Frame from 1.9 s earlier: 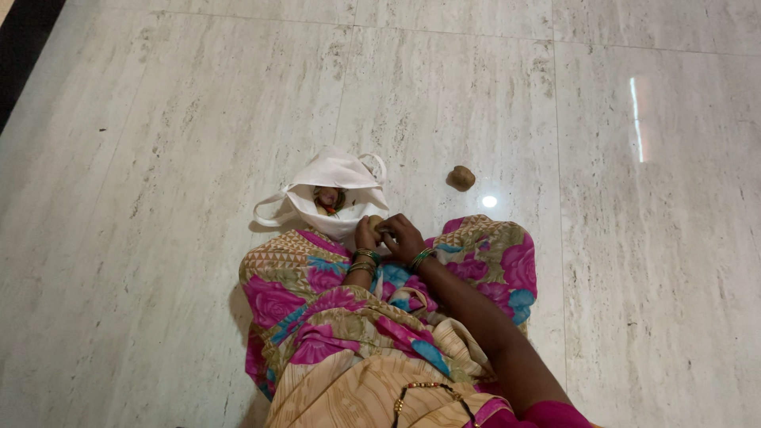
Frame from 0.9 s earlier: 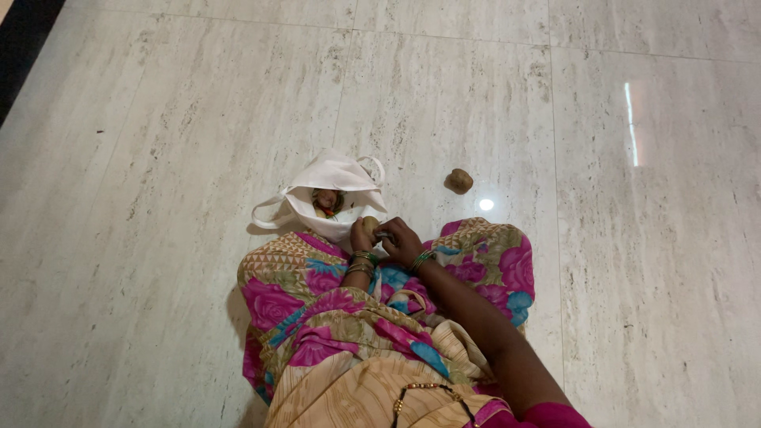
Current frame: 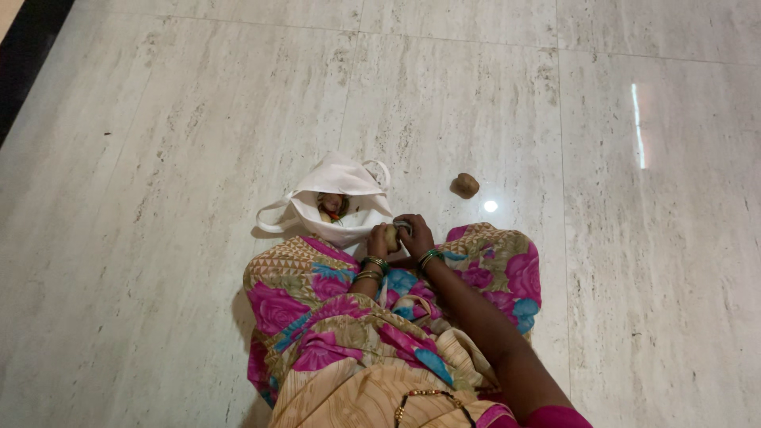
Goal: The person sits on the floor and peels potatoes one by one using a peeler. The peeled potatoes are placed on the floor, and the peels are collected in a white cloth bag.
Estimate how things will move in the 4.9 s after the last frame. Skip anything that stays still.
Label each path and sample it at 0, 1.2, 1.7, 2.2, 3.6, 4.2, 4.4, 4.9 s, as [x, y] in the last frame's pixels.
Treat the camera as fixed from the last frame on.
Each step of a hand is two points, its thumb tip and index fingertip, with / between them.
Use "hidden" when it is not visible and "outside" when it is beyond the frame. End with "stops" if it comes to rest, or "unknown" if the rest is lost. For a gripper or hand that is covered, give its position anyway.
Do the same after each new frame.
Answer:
brown potato: [390, 237] [379, 235] [394, 239] [395, 240] [375, 230] [375, 230] [393, 236] [381, 233]
small metal peeler: [402, 226] [389, 236] [401, 226] [401, 226] [381, 241] [381, 242] [399, 227] [386, 230]
left hand: [382, 217]/[388, 221] [368, 215]/[378, 220] [386, 218]/[394, 222] [388, 218]/[393, 222] [360, 214]/[381, 219] [362, 213]/[378, 216] [385, 215]/[390, 217] [370, 211]/[386, 216]
right hand: [401, 228]/[399, 219] [394, 240]/[387, 231] [402, 230]/[396, 222] [403, 230]/[397, 221] [387, 244]/[378, 234] [386, 245]/[379, 234] [397, 229]/[393, 220] [389, 236]/[383, 226]

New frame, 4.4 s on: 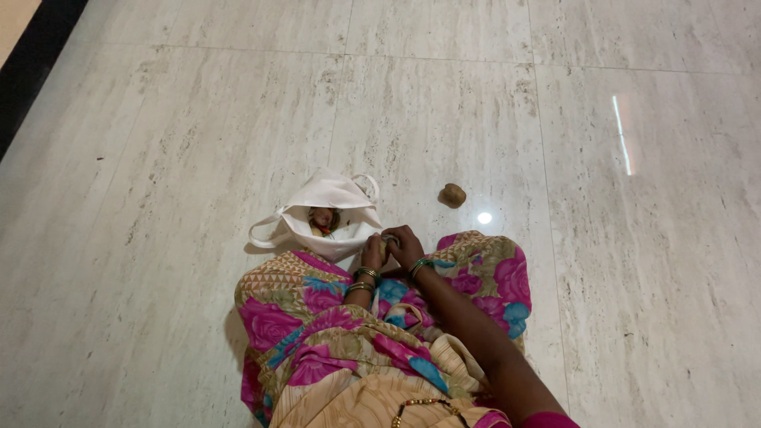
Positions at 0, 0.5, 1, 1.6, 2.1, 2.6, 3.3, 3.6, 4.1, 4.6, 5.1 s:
brown potato: [384, 248] [373, 246] [364, 242] [376, 243] [396, 242] [431, 193] stops
small metal peeler: [390, 239] [378, 242] [371, 252] [387, 237] [403, 227] [430, 179] [398, 205] [397, 216] [401, 228] stops
left hand: [376, 229]/[381, 230] [361, 225]/[377, 229] [357, 227]/[368, 228] [362, 225]/[382, 230] [381, 226]/[396, 229] [401, 238]/[404, 243] [404, 250]/[403, 254] [402, 245]/[400, 243] [330, 208]/[327, 210] [333, 225]/[329, 213] [344, 225]/[337, 207]
right hand: [388, 241]/[383, 232] [381, 249]/[375, 239] [376, 257]/[369, 247] [377, 245]/[381, 221] [389, 234]/[396, 214] [426, 193]/[422, 181] [403, 209]/[395, 206] [399, 224]/[394, 213] [399, 233]/[396, 226] stops

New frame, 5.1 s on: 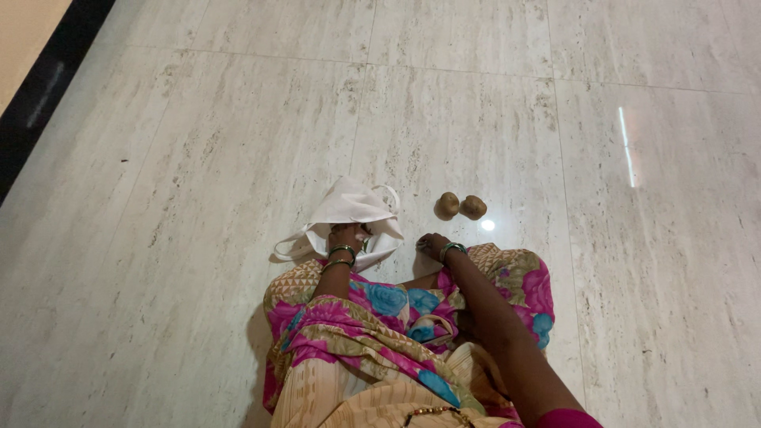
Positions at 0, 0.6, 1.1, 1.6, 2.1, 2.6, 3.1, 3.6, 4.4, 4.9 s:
small light-brown potato: hidden hidden [352, 221] [422, 279] [409, 268] [396, 259] [404, 256] [409, 258] hidden hidden
left hand: [362, 237]/[355, 219] [352, 212]/[328, 202] [366, 217]/[345, 204] [417, 260]/[423, 260] [402, 245]/[407, 249] [391, 244]/[391, 243] [400, 243]/[401, 240] [406, 250]/[403, 243] [412, 243]/[405, 251] [415, 244]/[407, 254]
right hand: [416, 249]/[414, 242] [417, 250]/[415, 244] [417, 249]/[416, 243] [416, 240]/[415, 230] [401, 272]/[394, 250] [406, 259]/[397, 239] [397, 273]/[398, 244] [400, 277]/[395, 257] [401, 266]/[404, 248] [403, 273]/[407, 259]

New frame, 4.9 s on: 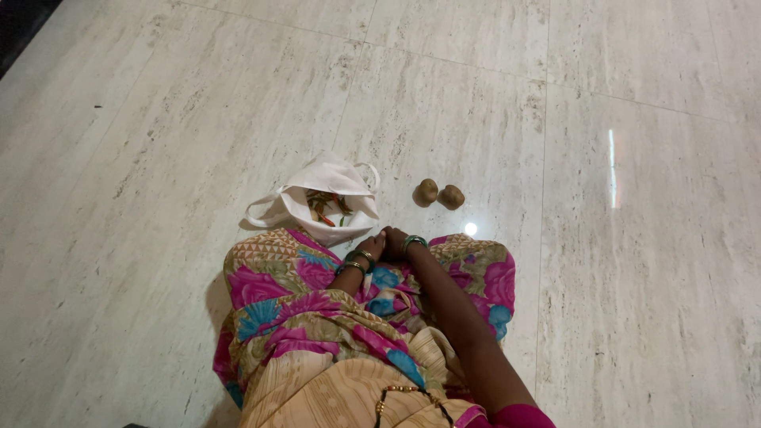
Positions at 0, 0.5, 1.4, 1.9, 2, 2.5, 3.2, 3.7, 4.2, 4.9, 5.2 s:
small light-brown potato: hidden hidden hidden hidden hidden hidden [388, 229] [380, 226] [374, 225] [379, 231] [372, 231]
left hand: [389, 226]/[380, 236] [393, 228]/[385, 235] [394, 229]/[383, 234] [392, 231]/[381, 237] [394, 232]/[384, 230] [392, 230]/[379, 233] [396, 224]/[387, 219] [388, 218]/[376, 214] [380, 213]/[369, 215] [384, 222]/[375, 221] [377, 219]/[369, 222]
right hand: [374, 253]/[380, 240] [375, 255]/[378, 236] [377, 253]/[380, 233] [378, 256]/[380, 238] [376, 254]/[380, 234] [380, 255]/[381, 233] [375, 242]/[381, 218] [374, 242]/[379, 216] [381, 229]/[380, 215] [387, 227]/[378, 215] [373, 242]/[374, 215]

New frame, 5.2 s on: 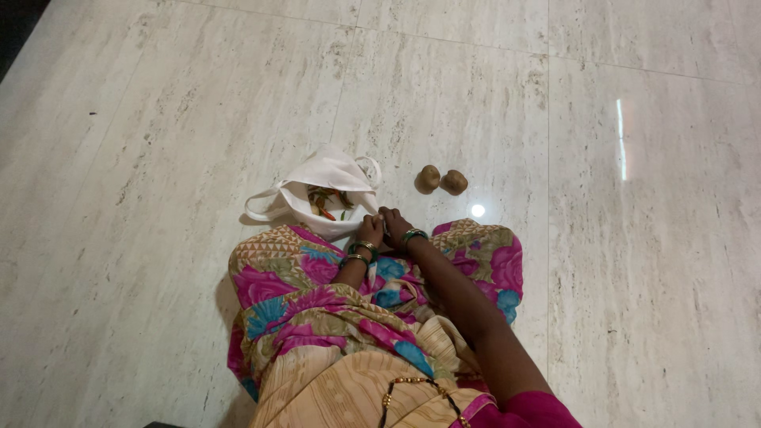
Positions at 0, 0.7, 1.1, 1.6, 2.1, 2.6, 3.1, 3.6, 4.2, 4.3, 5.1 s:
right hand: [380, 234]/[380, 206] [377, 233]/[383, 209] [379, 239]/[381, 214] [378, 244]/[381, 219] [377, 248]/[380, 224] [378, 244]/[383, 221] [376, 241]/[380, 218] [375, 236]/[381, 214] stops

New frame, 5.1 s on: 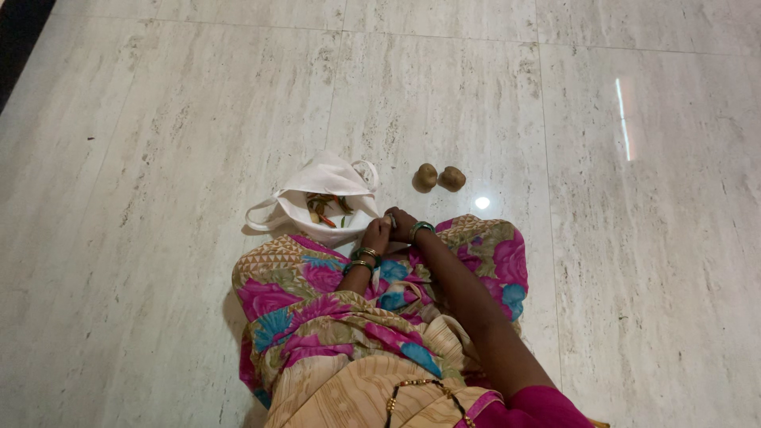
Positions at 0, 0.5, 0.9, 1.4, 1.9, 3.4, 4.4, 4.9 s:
small light-brown potato: [388, 222] [388, 225] [387, 222] [387, 224] [384, 230] [391, 222] [399, 228] [399, 236]
small metal peeler: [394, 220] [392, 224] [392, 220] hidden hidden [399, 219] [407, 225] [402, 233]
left hand: [390, 217]/[383, 214] [392, 218]/[384, 220] [392, 215]/[382, 212] [391, 216]/[384, 218] [390, 218]/[386, 224] [393, 241]/[385, 234] [402, 248]/[398, 250] [405, 226]/[409, 239]
right hand: [379, 235]/[384, 212] [379, 239]/[382, 215] [379, 236]/[383, 213] [379, 239]/[382, 216] [380, 246]/[382, 222] [390, 239]/[392, 209] [397, 243]/[400, 216] [390, 247]/[398, 225]

